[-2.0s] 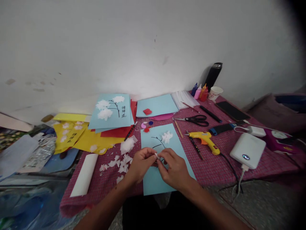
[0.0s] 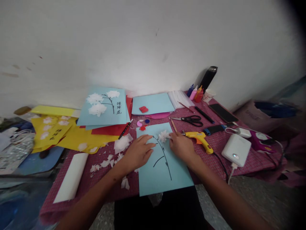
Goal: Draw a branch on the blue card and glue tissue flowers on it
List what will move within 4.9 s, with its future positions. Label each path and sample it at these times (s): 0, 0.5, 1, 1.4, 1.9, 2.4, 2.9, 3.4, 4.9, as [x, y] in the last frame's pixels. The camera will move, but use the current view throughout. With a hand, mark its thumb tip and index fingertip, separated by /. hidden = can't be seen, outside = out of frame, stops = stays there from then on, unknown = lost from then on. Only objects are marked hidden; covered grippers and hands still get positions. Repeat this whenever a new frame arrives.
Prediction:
small white tissue petal: hidden [138, 168] [143, 165] [147, 163] [156, 160] [167, 141] [165, 139] [164, 139] hidden
left hand: [151, 150]/[156, 146] [129, 156]/[134, 154] [138, 170]/[148, 160] [146, 165]/[148, 164] [158, 161]/[156, 161] [165, 153]/[168, 149] [164, 150]/[166, 146] [141, 146]/[145, 142] [142, 169]/[147, 161]
right hand: [172, 140]/[172, 138] [139, 167]/[142, 166] [147, 163]/[146, 167] [150, 162]/[150, 165] [159, 159]/[160, 162] [174, 142]/[173, 144] [171, 140]/[171, 141] [170, 140]/[170, 142] [147, 166]/[148, 166]

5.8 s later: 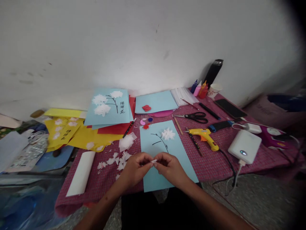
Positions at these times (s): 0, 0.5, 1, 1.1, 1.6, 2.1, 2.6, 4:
small white tissue petal: [154, 162] [173, 144] [169, 138] [169, 138] [170, 138] [168, 138] stops
left hand: [153, 163]/[153, 164] [163, 150]/[166, 148] [167, 147]/[169, 141] [167, 147]/[169, 140] [166, 147]/[171, 143] [165, 145]/[170, 140] [165, 145]/[169, 140] [156, 149]/[161, 146]
right hand: [154, 163]/[155, 164] [176, 146]/[175, 148] [174, 142]/[173, 143] [174, 142]/[173, 143] [174, 142]/[173, 143] [173, 141]/[173, 142] [172, 139]/[172, 142] [174, 150]/[173, 149]

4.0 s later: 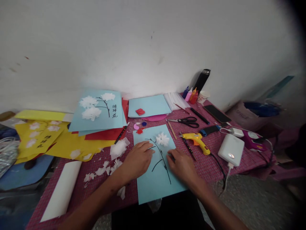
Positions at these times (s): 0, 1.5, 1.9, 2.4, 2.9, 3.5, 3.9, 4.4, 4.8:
yellow hot glue gun: [197, 139] [197, 139] [197, 139] [197, 139] [197, 139] [197, 139] [196, 137] [201, 148] [177, 156]
small white tissue petal: hidden [130, 167] [150, 170] [154, 172] [157, 173] [160, 159] [161, 146] stops
left hand: [151, 156]/[156, 153] [128, 169]/[131, 170] [149, 170]/[151, 172] [152, 174]/[155, 173] [156, 174]/[159, 173] [159, 160]/[160, 163] [159, 154]/[161, 155] stops
right hand: [169, 156]/[168, 155] [169, 163]/[167, 164] [155, 176]/[153, 173] [156, 174]/[156, 175] [159, 169]/[159, 173] [200, 144]/[200, 141] [199, 144]/[199, 143] [197, 155]/[196, 154] [181, 164]/[178, 164]

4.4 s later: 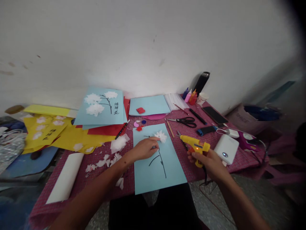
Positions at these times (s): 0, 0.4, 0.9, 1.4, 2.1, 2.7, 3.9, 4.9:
yellow hot glue gun: [196, 146] [173, 152] [166, 148] [167, 146] [172, 146] [191, 152] [193, 154] [201, 153]
left hand: [156, 149]/[158, 151] [156, 149]/[158, 151] [156, 149]/[157, 151] [156, 148]/[156, 152] [156, 149]/[157, 151] [157, 144]/[160, 144] [159, 142]/[160, 142] [158, 143]/[157, 144]
right hand: [192, 152]/[191, 151] [176, 159]/[174, 160] [170, 154]/[169, 155] [169, 151]/[169, 153] [173, 152]/[173, 155] [184, 157]/[183, 160] [185, 158]/[182, 157] [197, 158]/[191, 158]

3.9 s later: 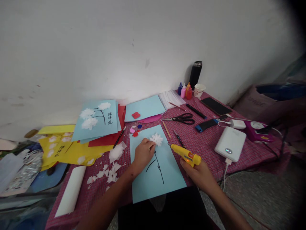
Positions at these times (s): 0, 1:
yellow hot glue gun: [187, 156] [195, 154]
right hand: [181, 160]/[178, 160] [191, 160]/[188, 160]

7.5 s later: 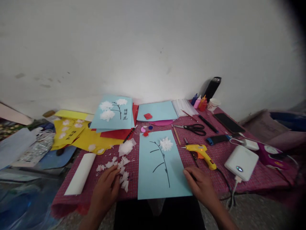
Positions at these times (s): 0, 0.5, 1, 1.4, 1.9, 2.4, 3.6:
yellow hot glue gun: [201, 152] [201, 152] [201, 152] [201, 152] [201, 152] [201, 152] [216, 150]
left hand: [118, 177]/[121, 170] [122, 181]/[124, 173] [115, 183]/[119, 178] [116, 187]/[122, 180] [109, 178]/[113, 175] [109, 175]/[111, 171] [129, 163]/[135, 160]
right hand: [185, 173]/[184, 176] [184, 173]/[183, 175] [184, 175]/[183, 173] [183, 175]/[183, 173] [183, 173]/[183, 173] [183, 172]/[183, 172] [211, 158]/[213, 159]

